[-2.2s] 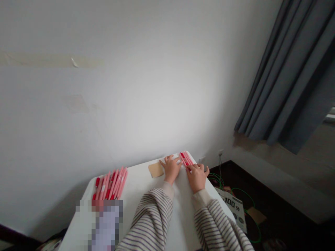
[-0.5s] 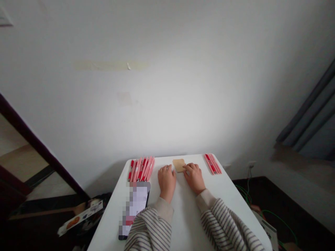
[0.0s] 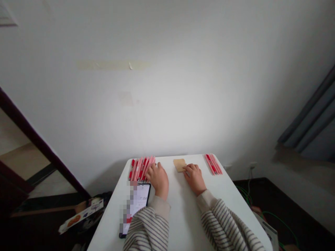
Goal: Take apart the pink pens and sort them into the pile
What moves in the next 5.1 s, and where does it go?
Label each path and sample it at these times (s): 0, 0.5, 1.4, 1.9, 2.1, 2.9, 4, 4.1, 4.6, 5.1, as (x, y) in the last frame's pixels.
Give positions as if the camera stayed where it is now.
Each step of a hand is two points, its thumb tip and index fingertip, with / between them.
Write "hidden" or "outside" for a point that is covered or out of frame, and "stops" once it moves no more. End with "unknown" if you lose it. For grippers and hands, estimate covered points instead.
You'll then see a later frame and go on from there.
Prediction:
pink pen barrel: (153, 162) (153, 162) (157, 162) (171, 163) (178, 165) (180, 167) stops
left hand: (160, 168)/(160, 165) (155, 169)/(154, 167) (156, 167)/(157, 162) (168, 167)/(172, 163) (173, 168)/(177, 165) (176, 170)/(177, 166) (174, 169)/(175, 170) (174, 169)/(175, 170) (175, 168)/(176, 170) (176, 167)/(177, 168)
right hand: (185, 171)/(182, 168) (185, 171)/(183, 168) (185, 171)/(182, 168) (187, 168)/(185, 164) (187, 167)/(186, 162) (192, 165)/(191, 164) stops

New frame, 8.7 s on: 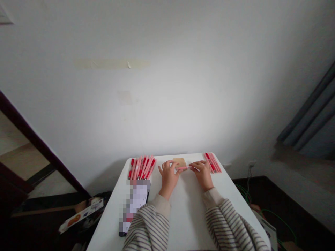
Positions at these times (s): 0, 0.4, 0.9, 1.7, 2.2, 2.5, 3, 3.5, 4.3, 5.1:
pink pen barrel: (181, 169) (181, 169) (181, 168) (180, 168) (178, 167) (176, 166) (171, 166) (169, 167) (168, 166) hidden
small pink pen tip: hidden hidden hidden hidden (189, 165) (191, 164) (190, 164) (190, 164) (189, 164) (184, 171)
thin white pen refill: hidden hidden hidden hidden (185, 166) (185, 164) (173, 161) (169, 161) stops
left hand: (180, 170)/(179, 165) (178, 168)/(179, 169) (179, 169)/(180, 169) (178, 168)/(179, 169) (177, 167)/(177, 168) (175, 168)/(176, 167) (169, 165)/(168, 167) (168, 168)/(165, 169) (169, 169)/(165, 168) (180, 173)/(180, 171)
right hand: (191, 164)/(189, 165) (191, 165)/(189, 165) (191, 165)/(189, 166) (191, 165)/(189, 165) (193, 164)/(191, 164) (195, 162)/(193, 163) (195, 163)/(193, 163) (194, 163)/(192, 163) (193, 164)/(192, 163) (188, 171)/(185, 169)

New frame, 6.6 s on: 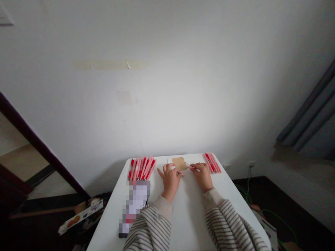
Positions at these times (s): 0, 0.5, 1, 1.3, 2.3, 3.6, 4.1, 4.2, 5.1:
left hand: (182, 175)/(181, 174) (181, 175)/(180, 173) (181, 174)/(181, 171) (183, 174)/(183, 171) (184, 175)/(184, 173) (184, 175)/(184, 175) (183, 175)/(183, 174) (183, 175)/(183, 175) (174, 169)/(174, 168)
right hand: (192, 167)/(190, 166) (192, 167)/(190, 166) (191, 168)/(189, 167) (190, 171)/(187, 169) (188, 171)/(186, 169) (193, 167)/(193, 166) (193, 168)/(191, 167) (192, 168)/(191, 168) (190, 172)/(188, 172)

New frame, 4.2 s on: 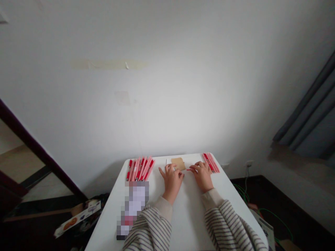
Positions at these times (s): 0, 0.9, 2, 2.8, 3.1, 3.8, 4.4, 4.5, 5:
pink pen barrel: hidden hidden hidden hidden hidden hidden (166, 166) (169, 165) (176, 168)
thin white pen refill: (166, 162) (166, 162) (166, 162) (166, 162) (166, 162) (166, 162) (166, 161) (171, 159) (183, 168)
left hand: (182, 175)/(182, 175) (173, 170)/(172, 168) (168, 170)/(167, 168) (177, 171)/(176, 168) (177, 171)/(176, 168) (171, 170)/(169, 164) (166, 167)/(165, 168) (168, 167)/(167, 167) (178, 170)/(178, 169)

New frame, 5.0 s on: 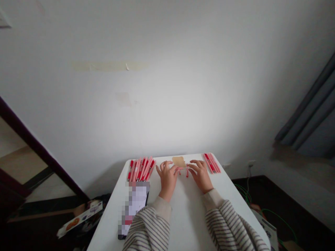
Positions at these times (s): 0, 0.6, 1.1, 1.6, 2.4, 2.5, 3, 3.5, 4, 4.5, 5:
pink pen barrel: (177, 169) (177, 168) (173, 166) (172, 166) (169, 168) (169, 168) (169, 170) (168, 169) (168, 169) (171, 170) (172, 169)
left hand: (179, 170)/(179, 169) (179, 169)/(179, 168) (175, 167)/(175, 166) (174, 166)/(173, 166) (169, 167)/(168, 169) (169, 168)/(167, 169) (169, 169)/(167, 169) (166, 169)/(164, 169) (167, 169)/(165, 169) (172, 170)/(171, 165) (173, 169)/(175, 169)

